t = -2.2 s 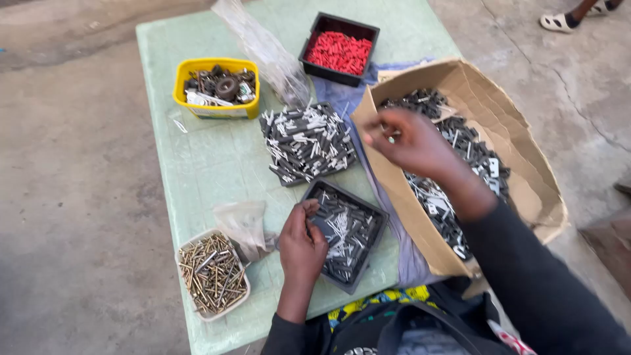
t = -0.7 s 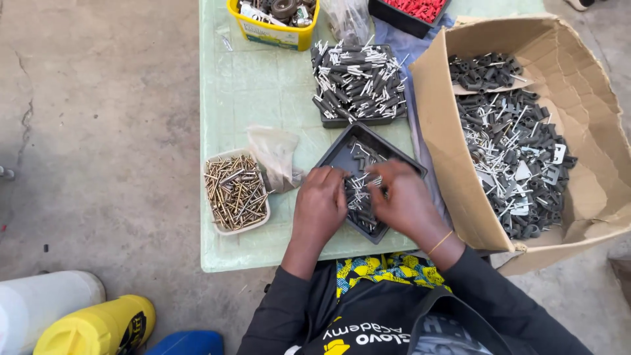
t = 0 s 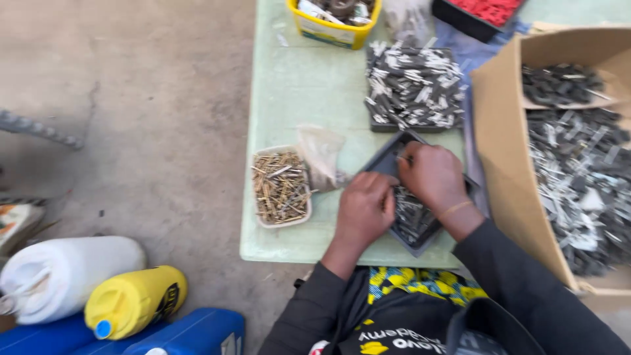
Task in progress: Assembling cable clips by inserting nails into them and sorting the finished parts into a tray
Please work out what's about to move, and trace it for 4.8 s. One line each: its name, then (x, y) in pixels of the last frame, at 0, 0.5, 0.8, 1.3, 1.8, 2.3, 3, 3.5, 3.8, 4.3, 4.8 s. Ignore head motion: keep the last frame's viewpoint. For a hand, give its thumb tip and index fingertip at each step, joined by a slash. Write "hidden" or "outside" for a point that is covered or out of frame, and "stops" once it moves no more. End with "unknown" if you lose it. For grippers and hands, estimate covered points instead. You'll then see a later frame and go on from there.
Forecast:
left hand: (389, 188)/(396, 184) (386, 184)/(393, 183) (387, 193)/(389, 175) (306, 211)/(305, 202) (298, 213)/(293, 204) (318, 224)/(317, 212) (404, 195)/(407, 190) (405, 203)/(408, 184) (406, 196)/(413, 185) (407, 202)/(411, 180) (415, 200)/(423, 179)
right hand: (401, 160)/(410, 162) (398, 165)/(403, 167) (392, 187)/(394, 186) (398, 188)/(394, 185) (437, 183)/(440, 181) (428, 182)/(427, 173) (435, 202)/(439, 189) (424, 201)/(426, 194) (440, 195)/(441, 191) (429, 196)/(427, 185) (441, 196)/(435, 188)

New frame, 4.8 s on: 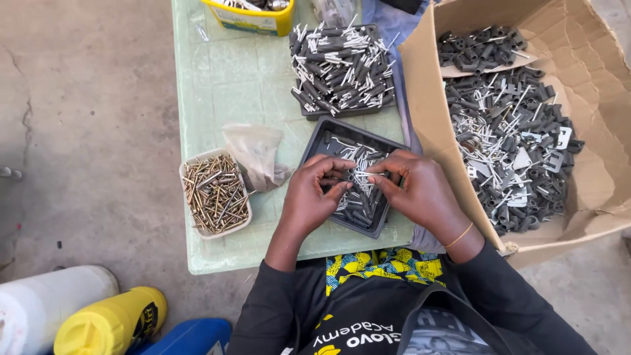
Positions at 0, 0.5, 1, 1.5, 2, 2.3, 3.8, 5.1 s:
left hand: (351, 185)/(354, 162) (347, 186)/(353, 164) (345, 189)/(351, 172) (346, 189)/(351, 175) (339, 182)/(347, 163) stops
right hand: (373, 178)/(366, 170) (372, 178)/(369, 173) (366, 180)/(366, 176) (359, 183)/(352, 171) (365, 186)/(369, 179) (356, 191)/(362, 185) (359, 174)/(361, 170) (359, 179)/(353, 170)

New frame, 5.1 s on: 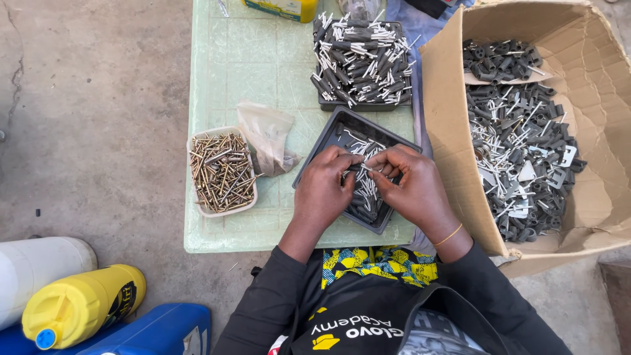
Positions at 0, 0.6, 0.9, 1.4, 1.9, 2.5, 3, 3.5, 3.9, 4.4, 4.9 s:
bunch of dark cable clips: (350, 171) (350, 169) (352, 167) (350, 168) (351, 170) (342, 163) stops
left hand: (350, 173)/(361, 160) (351, 175)/(360, 162) (351, 174)/(360, 160) (351, 174)/(360, 161) (352, 173)/(360, 159) (344, 167)/(350, 150) (345, 164)/(350, 149) (346, 164)/(351, 149) (346, 165)/(352, 150) stops
right hand: (371, 174)/(367, 164) (379, 173)/(377, 165) (379, 167)/(379, 158) (380, 169)/(377, 160) (368, 166)/(365, 154) (364, 180)/(364, 174) (364, 181)/(364, 173) (379, 154)/(376, 135) (378, 156)/(375, 144) (372, 152)/(377, 146) (373, 157)/(376, 153)

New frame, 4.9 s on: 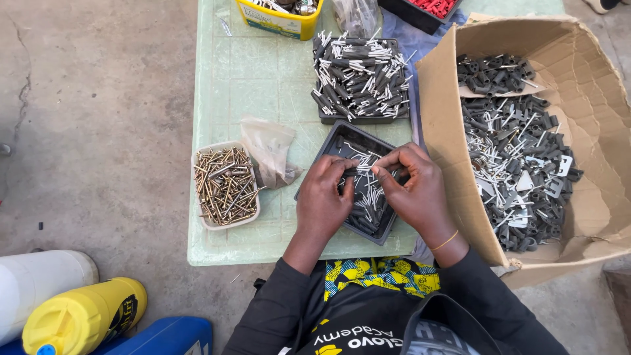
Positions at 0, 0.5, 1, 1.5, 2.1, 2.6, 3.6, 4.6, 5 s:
bunch of dark cable clips: (348, 175) (348, 180) (349, 183) (346, 186) (346, 186) (349, 181) (354, 182) (373, 185) (370, 181)
dark grey cable clip: hidden hidden (362, 172) (433, 55) hidden hidden hidden hidden hidden
silver nail: hidden hidden hidden hidden hidden hidden (557, 131) (570, 131) (413, 164)
left hand: (348, 179)/(356, 166) (352, 184)/(359, 168) (356, 185)/(362, 168) (350, 184)/(361, 167) (348, 186)/(362, 170) (355, 182)/(365, 170) (365, 182)/(372, 172) (389, 183)/(396, 172) (388, 179)/(394, 168)
right hand: (375, 168)/(377, 165) (372, 171)/(370, 165) (370, 172)/(369, 162) (449, 56)/(460, 57) (413, 36)/(409, 32) (540, 110)/(523, 104) (572, 125)/(567, 121) (583, 115)/(589, 111) (429, 155)/(435, 148)

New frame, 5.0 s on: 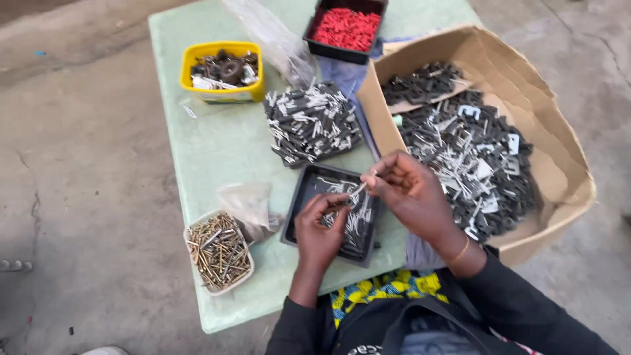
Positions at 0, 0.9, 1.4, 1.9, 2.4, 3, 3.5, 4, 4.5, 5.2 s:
small bunch of silver nails: hidden hidden hidden (438, 141) (361, 195) (359, 196) (358, 194) (357, 208) hidden hidden
left hand: (348, 206)/(348, 197) (349, 208)/(353, 196) (347, 209)/(352, 197) (336, 210)/(340, 199) (337, 211)/(343, 201) (338, 211)/(343, 200) (340, 212)/(344, 200) (342, 216)/(348, 205) (344, 216)/(350, 208) (340, 211)/(347, 202)
right hand: (368, 179)/(372, 172) (462, 156)/(453, 156) (434, 182)/(437, 174) (444, 157)/(438, 146) (378, 197)/(368, 194) (375, 200)/(360, 196) (378, 198)/(361, 188) (369, 209)/(359, 205) (375, 221)/(351, 195) (474, 160)/(453, 158)

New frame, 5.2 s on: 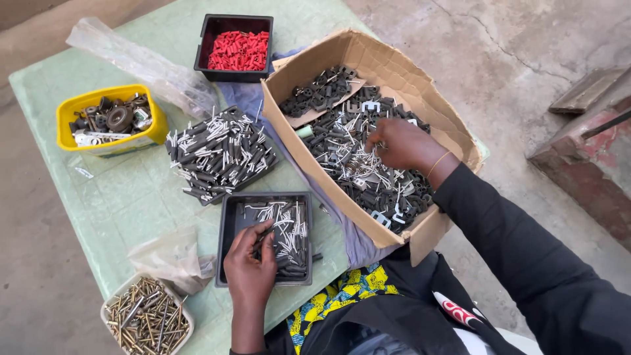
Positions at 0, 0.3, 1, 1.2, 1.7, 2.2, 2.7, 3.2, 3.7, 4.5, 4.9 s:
silver nail: hidden hidden (327, 174) (276, 224) (277, 231) hidden hidden hidden hidden hidden hidden
silver nail: hidden hidden hidden hidden hidden hidden hidden (294, 205) (276, 228) hidden hidden
right hand: (383, 149)/(366, 152) (381, 152)/(376, 154) (342, 178)/(334, 171) (287, 224)/(287, 220) (281, 233)/(281, 226) (383, 132)/(365, 137) (378, 147)/(374, 152) (301, 204)/(304, 202) (283, 225)/(287, 225) (326, 154)/(317, 151) (350, 138)/(355, 136)

